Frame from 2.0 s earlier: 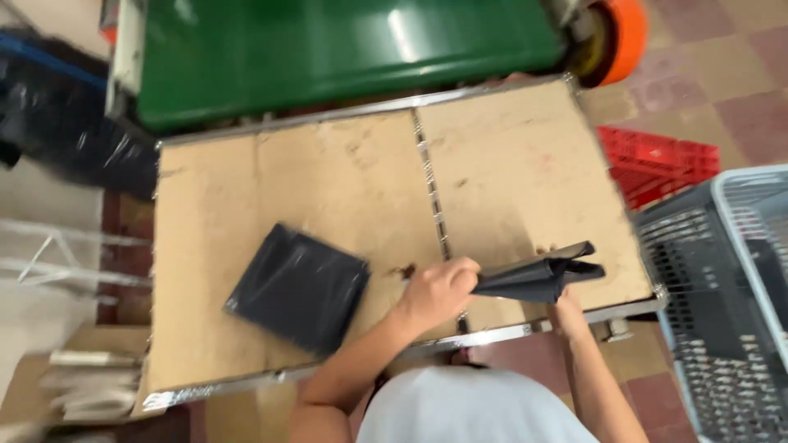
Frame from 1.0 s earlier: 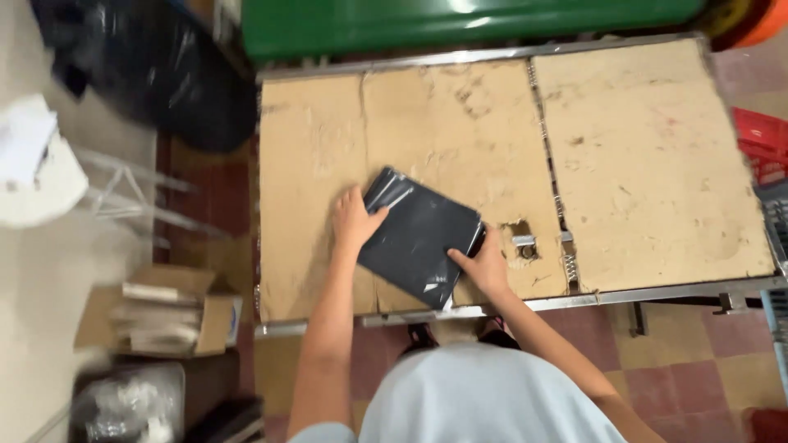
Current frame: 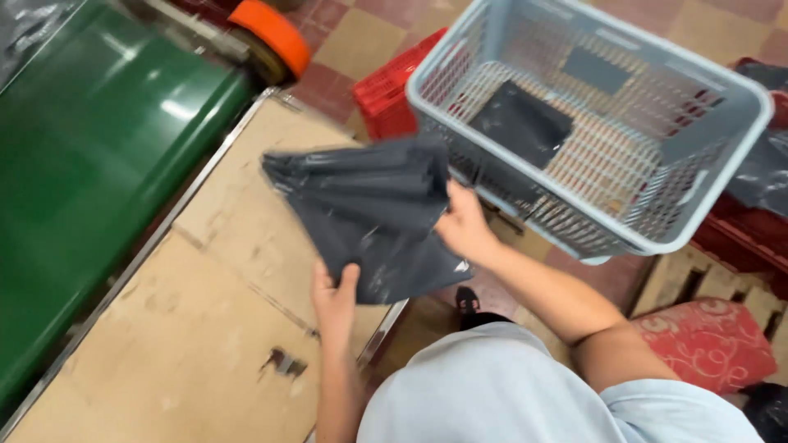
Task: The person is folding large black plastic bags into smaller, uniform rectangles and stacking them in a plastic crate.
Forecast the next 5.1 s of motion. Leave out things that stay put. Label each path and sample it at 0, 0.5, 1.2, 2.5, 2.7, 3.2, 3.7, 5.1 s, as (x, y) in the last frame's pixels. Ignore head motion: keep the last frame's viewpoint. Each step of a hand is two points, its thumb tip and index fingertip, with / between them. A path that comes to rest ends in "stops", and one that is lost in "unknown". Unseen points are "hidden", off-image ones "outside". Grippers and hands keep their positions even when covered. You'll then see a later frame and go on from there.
folded black plastic bag: (369, 215) (510, 113) (526, 123) hidden hidden hidden hidden hidden
large black plastic bag: hidden hidden hidden hidden hidden outside outside (40, 158)
left hand: (352, 264)/(332, 249) (391, 237)/(395, 237) (389, 238)/(392, 237) (195, 420)/(199, 416) (195, 425)/(198, 424) (192, 426)/(197, 427) (198, 411)/(204, 413) (14, 391)/(58, 367)
right hand: (416, 206)/(417, 189) (543, 109)/(547, 105) (475, 143)/(482, 106) (292, 291)/(295, 260) (290, 292)/(291, 261) (289, 292)/(291, 261) (294, 289)/(292, 260) (196, 183)/(208, 187)

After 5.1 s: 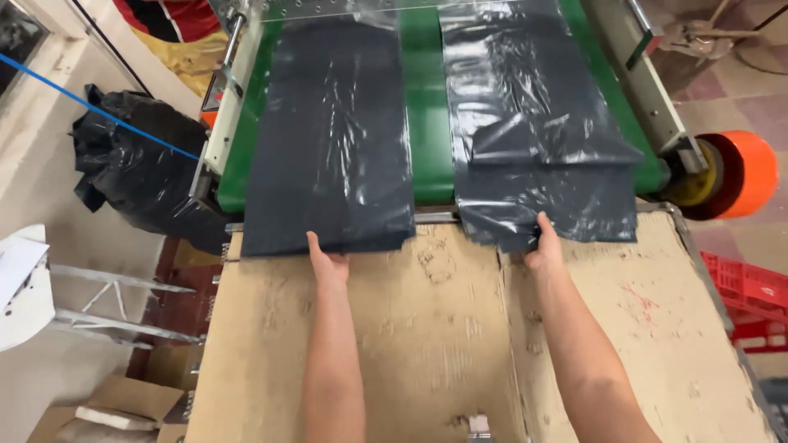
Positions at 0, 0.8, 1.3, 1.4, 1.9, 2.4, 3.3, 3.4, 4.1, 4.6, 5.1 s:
large black plastic bag: (335, 138) outside (212, 433) (298, 337) (287, 368) (300, 354) (311, 417) (313, 421) (317, 417) (330, 402) (340, 420)
large black plastic bag: (539, 123) (563, 303) stops
left hand: (310, 221)/(327, 225) outside (221, 348)/(195, 312) (231, 373)/(207, 365) outside (358, 362)/(344, 328) (234, 348)/(245, 344) (244, 358)/(246, 350) (313, 374)/(303, 344) outside (254, 398)/(296, 431)
right hand: (539, 209)/(532, 215) outside (419, 312)/(427, 304) (421, 318)/(434, 310) (428, 413)/(445, 405) (393, 268)/(395, 232) (415, 412)/(406, 409) (419, 424)/(406, 418) (316, 371)/(316, 339) outside/(323, 406) outside

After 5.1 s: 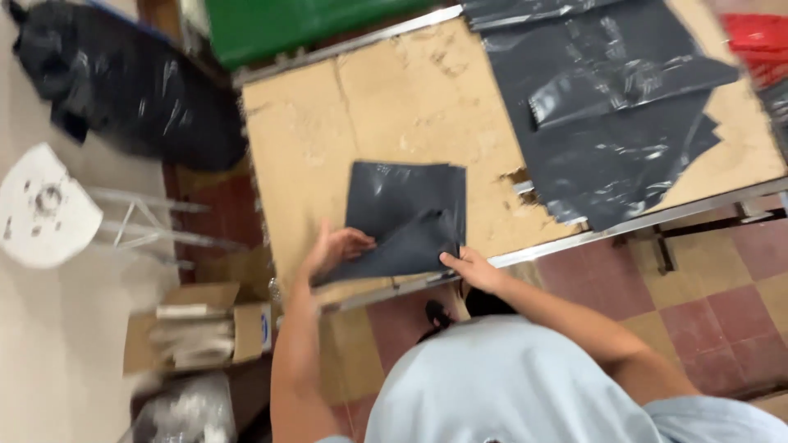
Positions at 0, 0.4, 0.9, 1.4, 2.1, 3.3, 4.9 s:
large black plastic bag: (597, 92) (597, 92) (575, 54) (571, 63) (581, 96) (674, 174) (565, 129)
left hand: (326, 217)/(369, 238) (350, 234)/(337, 236) (571, 95)/(565, 77) (575, 109)/(571, 106) (623, 198)/(650, 179) (598, 359)/(645, 330) (500, 138)/(498, 110)
right hand: (449, 258)/(442, 263) (473, 233)/(463, 229) (750, 69)/(742, 65) (704, 57)/(693, 72) (695, 163)/(685, 158) outside (690, 74)/(683, 60)

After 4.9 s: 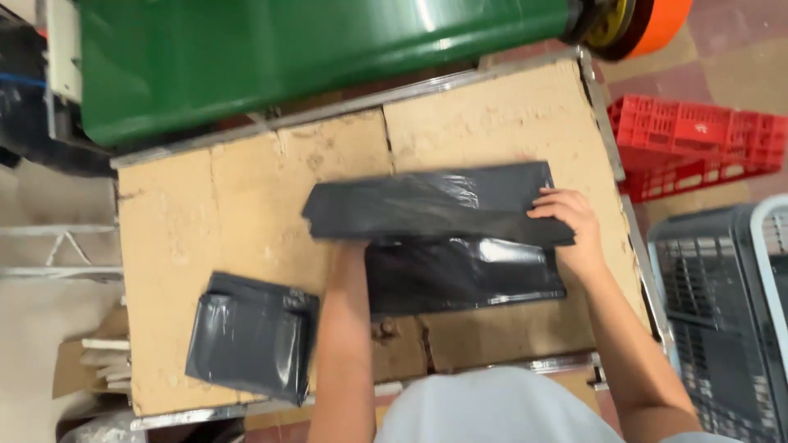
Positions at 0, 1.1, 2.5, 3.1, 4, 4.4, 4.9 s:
large black plastic bag: (443, 234) (444, 246) (536, 258) (317, 334) (380, 335) (259, 313) (255, 318)
left hand: (383, 230)/(387, 198) (370, 314)/(372, 304) (489, 230)/(483, 218) (215, 426)/(197, 395) (219, 326)/(208, 328) (195, 311)/(218, 308) (228, 336)/(192, 312)
right hand: (541, 222)/(528, 212) (540, 288)/(535, 276) (549, 299)/(541, 298) (401, 304)/(383, 275) (368, 327)/(381, 313) (271, 319)/(301, 308) (301, 324)/(316, 299)

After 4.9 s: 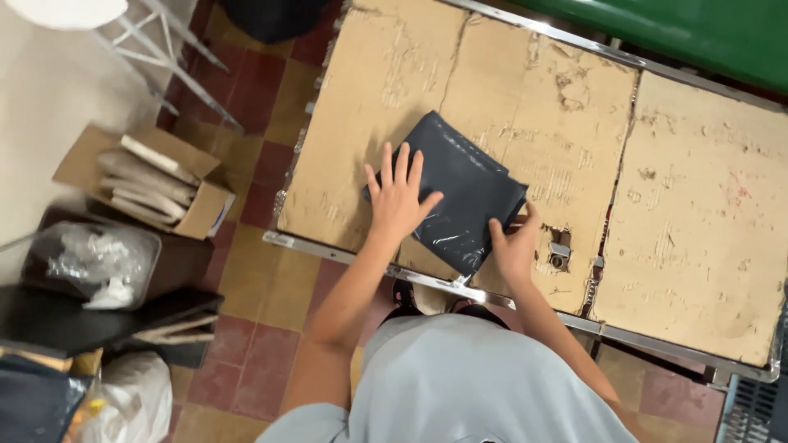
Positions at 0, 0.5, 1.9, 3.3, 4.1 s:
large black plastic bag: (449, 193) (446, 193) outside outside hidden
left hand: (438, 194)/(417, 154) (426, 174)/(410, 143) (774, 369)/(770, 365) (609, 296)/(608, 295) (478, 43)/(473, 53)
right hand: (490, 220)/(520, 204) (419, 254)/(436, 206) outside outside (662, 125)/(649, 125)

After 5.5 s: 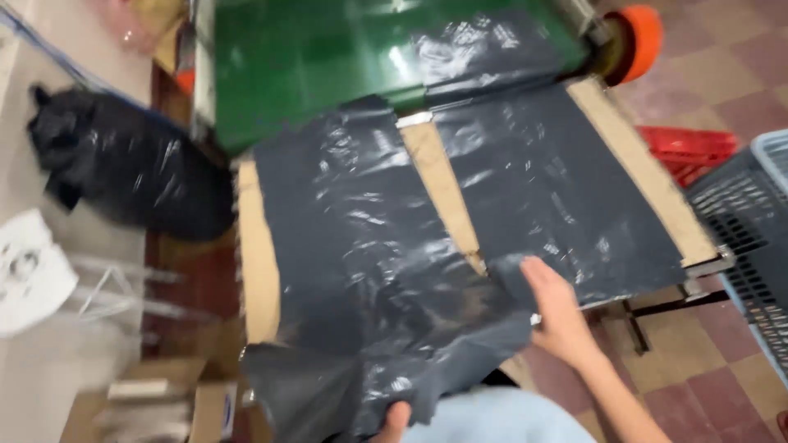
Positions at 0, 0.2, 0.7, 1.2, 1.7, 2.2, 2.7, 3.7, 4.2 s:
large black plastic bag: (363, 265) (335, 305) (344, 218) (326, 219) (307, 217) (332, 178) (346, 174) (324, 261) (332, 251)
right hand: (514, 308)/(524, 268) (469, 336)/(469, 323) (425, 220)/(437, 213) (443, 250)/(450, 254) (443, 268)/(451, 254) (402, 195)/(405, 182) (386, 174)/(385, 161) (442, 282)/(430, 270) (346, 261)/(344, 232)

